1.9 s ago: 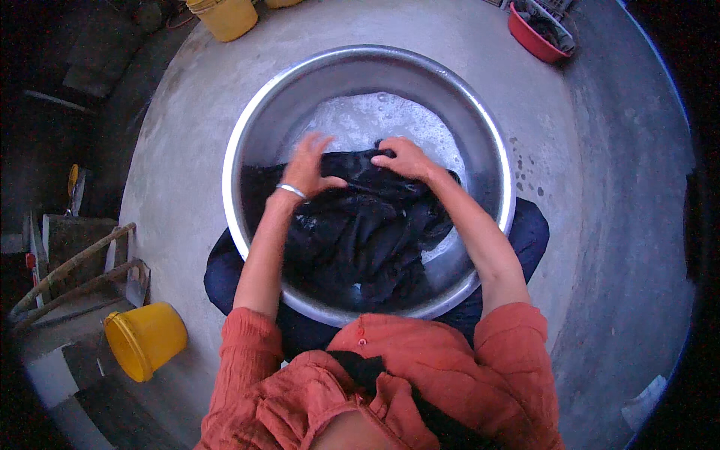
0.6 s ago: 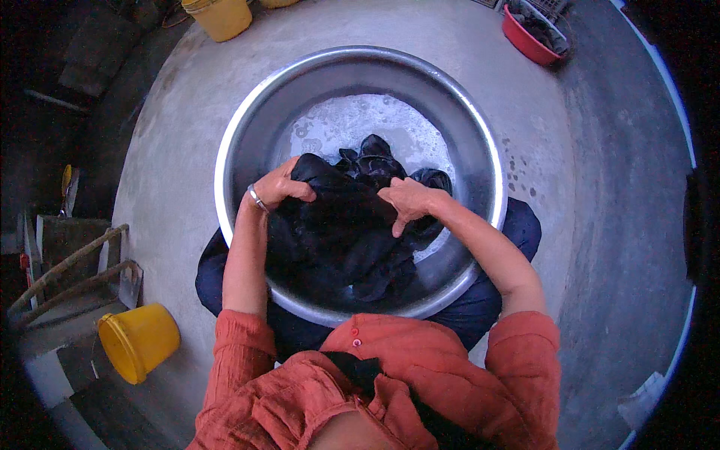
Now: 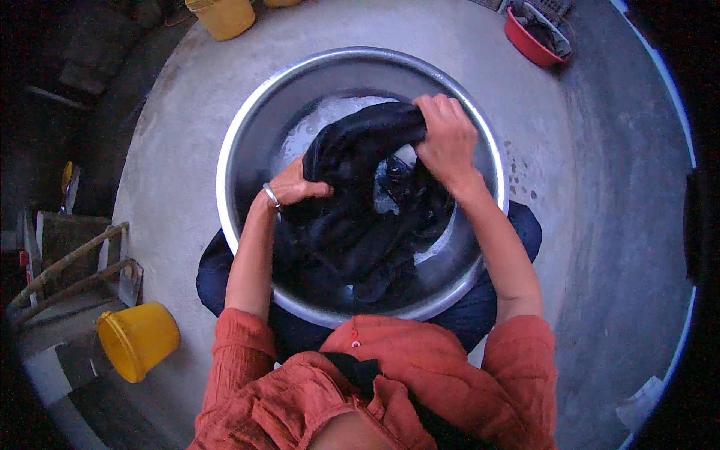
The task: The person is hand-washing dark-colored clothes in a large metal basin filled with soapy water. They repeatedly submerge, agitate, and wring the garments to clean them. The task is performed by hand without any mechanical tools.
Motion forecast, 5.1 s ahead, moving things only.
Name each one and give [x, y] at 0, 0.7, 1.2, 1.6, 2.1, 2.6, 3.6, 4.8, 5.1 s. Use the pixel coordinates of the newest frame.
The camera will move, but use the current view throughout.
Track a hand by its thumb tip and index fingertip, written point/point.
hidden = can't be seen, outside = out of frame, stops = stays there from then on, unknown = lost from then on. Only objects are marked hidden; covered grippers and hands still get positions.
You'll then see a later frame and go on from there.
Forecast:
wet black garment: [351, 208] [355, 219] [359, 230] [358, 224] [370, 218] [361, 219] [362, 222] [359, 241] [354, 214]
left hand: [333, 195]/[337, 170] [331, 174]/[328, 159] [321, 152]/[334, 156] [338, 160]/[350, 166] [318, 144]/[337, 151] [324, 140]/[344, 150] [325, 150]/[343, 158] [321, 152]/[337, 156] [323, 149]/[345, 156]
right hand: [418, 132]/[418, 116] [382, 128]/[390, 126] [307, 159]/[315, 160] [368, 156]/[361, 149] [449, 151]/[456, 171] [392, 178]/[392, 157] [357, 151]/[366, 133] [318, 188]/[321, 184] [396, 118]/[401, 117]

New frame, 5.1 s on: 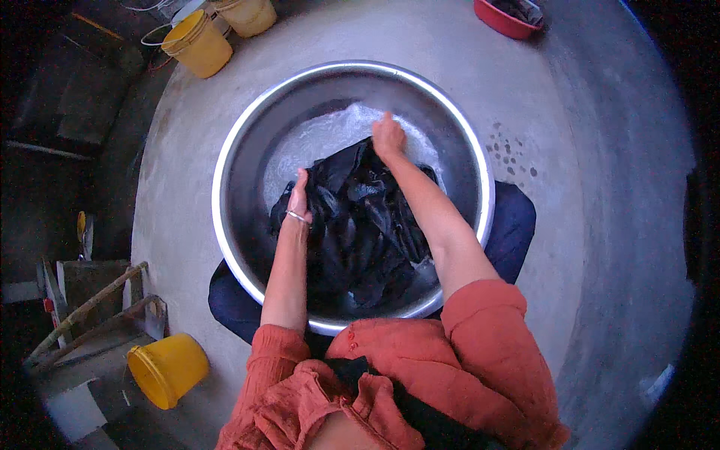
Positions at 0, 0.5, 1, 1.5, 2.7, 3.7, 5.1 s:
wet black garment: [349, 225] [359, 248] [352, 231] [360, 239] [356, 230] [357, 229] [358, 247]
left hand: [307, 168]/[330, 171] [299, 172]/[323, 175] [306, 164]/[330, 167] [314, 173]/[324, 173] [336, 195]/[339, 172] [325, 166]/[343, 171] [312, 169]/[328, 171]
right hand: [374, 125]/[379, 123] [301, 218]/[306, 215] [347, 154]/[357, 140] [322, 167]/[328, 169] [377, 161]/[379, 139] [361, 134]/[370, 131] [307, 198]/[312, 194]

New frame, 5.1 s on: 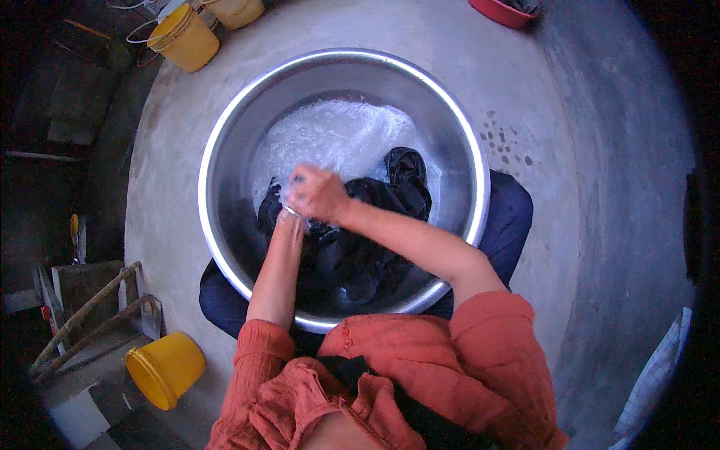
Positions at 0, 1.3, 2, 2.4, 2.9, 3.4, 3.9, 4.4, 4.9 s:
wet black garment: [349, 242] [341, 234] [341, 239] [351, 224] [353, 226] [358, 225] [346, 240] [352, 219] [352, 232]
left hand: [298, 162]/[315, 164] [321, 209]/[312, 209] [320, 206]/[334, 215] [331, 175]/[336, 172] [318, 169]/[329, 170] [324, 161]/[336, 163] [308, 159]/[328, 165] [306, 161]/[322, 164] [311, 158]/[326, 165]
right hand: [293, 193]/[299, 188] [320, 201]/[302, 161] [380, 212]/[369, 186] [374, 129]/[385, 114] [348, 146]/[356, 139] [336, 128]/[346, 133] [307, 195]/[312, 190] [346, 129]/[358, 117] [317, 152]/[323, 152]

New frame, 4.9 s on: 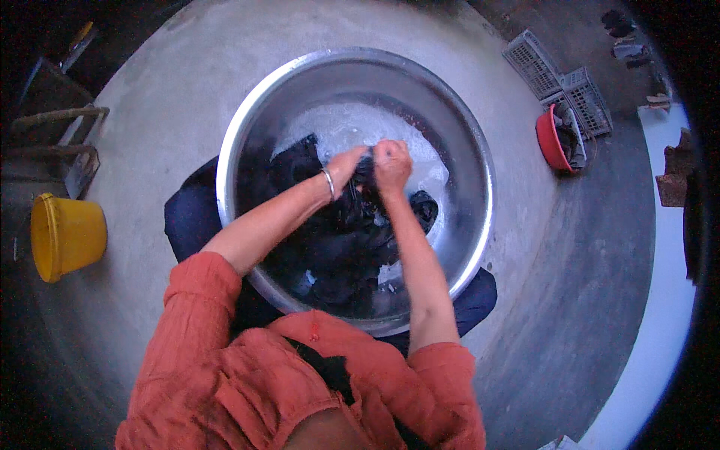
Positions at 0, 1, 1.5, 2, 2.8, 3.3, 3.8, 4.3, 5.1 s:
wet black garment: [347, 231] [337, 224] [336, 224] [344, 214] [344, 216] [335, 232] [343, 220] stops
left hand: [361, 146]/[365, 160] [380, 162]/[386, 177] [375, 208]/[378, 178] [391, 156]/[380, 137] [354, 168]/[350, 143] [349, 141]/[357, 158] [353, 138]/[362, 150] [358, 140]/[368, 154] [359, 142]/[367, 159]
right hand: [372, 145]/[374, 149] [364, 230]/[357, 210] [358, 240]/[343, 234] [439, 151]/[431, 164] [429, 147]/[431, 149] [328, 159]/[336, 159] [382, 154]/[393, 150] [383, 141]/[387, 145] [380, 140]/[378, 146]

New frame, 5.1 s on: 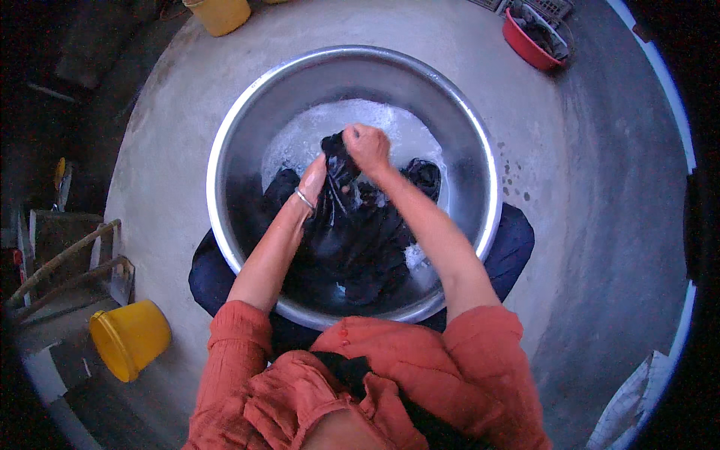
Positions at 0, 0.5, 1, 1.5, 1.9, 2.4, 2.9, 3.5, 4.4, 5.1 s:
wet black garment: [351, 225] [344, 232] [346, 214] [344, 243] [344, 218] [348, 231] [349, 225] stops
left hand: [328, 146]/[345, 157] [311, 143]/[330, 154] [316, 145]/[339, 152] [317, 151]/[331, 158] [315, 144]/[329, 150] [332, 164]/[336, 160] [315, 140]/[331, 143] [311, 144]/[328, 149] [322, 146]/[337, 145] [341, 183]/[351, 166]
right hand: [346, 134]/[349, 139] [316, 178]/[323, 174] [368, 127]/[375, 118] [300, 186]/[307, 187] [372, 131]/[382, 120] [322, 162]/[323, 162] [344, 156]/[350, 153] [372, 126]/[381, 116] [323, 166]/[322, 142] [374, 153]/[379, 129]

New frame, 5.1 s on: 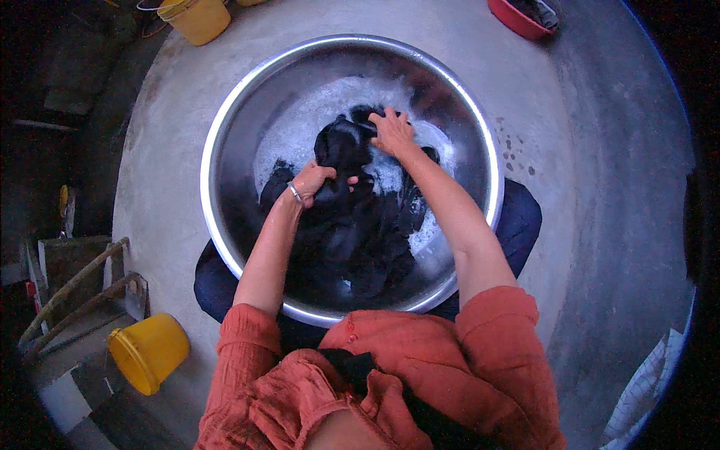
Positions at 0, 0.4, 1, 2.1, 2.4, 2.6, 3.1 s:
wet black garment: [349, 214] [351, 214] [349, 215] [350, 214] [345, 232] [349, 224] [349, 220]
left hand: [338, 176]/[347, 158] [335, 156]/[342, 145] [321, 144]/[341, 149] [314, 138]/[331, 141] [310, 148]/[324, 154] [309, 146]/[324, 148] [305, 135]/[337, 141]
right hand: [370, 142]/[373, 117] [357, 143]/[359, 124] [342, 122]/[353, 110] [358, 140]/[366, 122] [299, 201]/[302, 185] [307, 152]/[317, 143] [339, 162]/[338, 147]

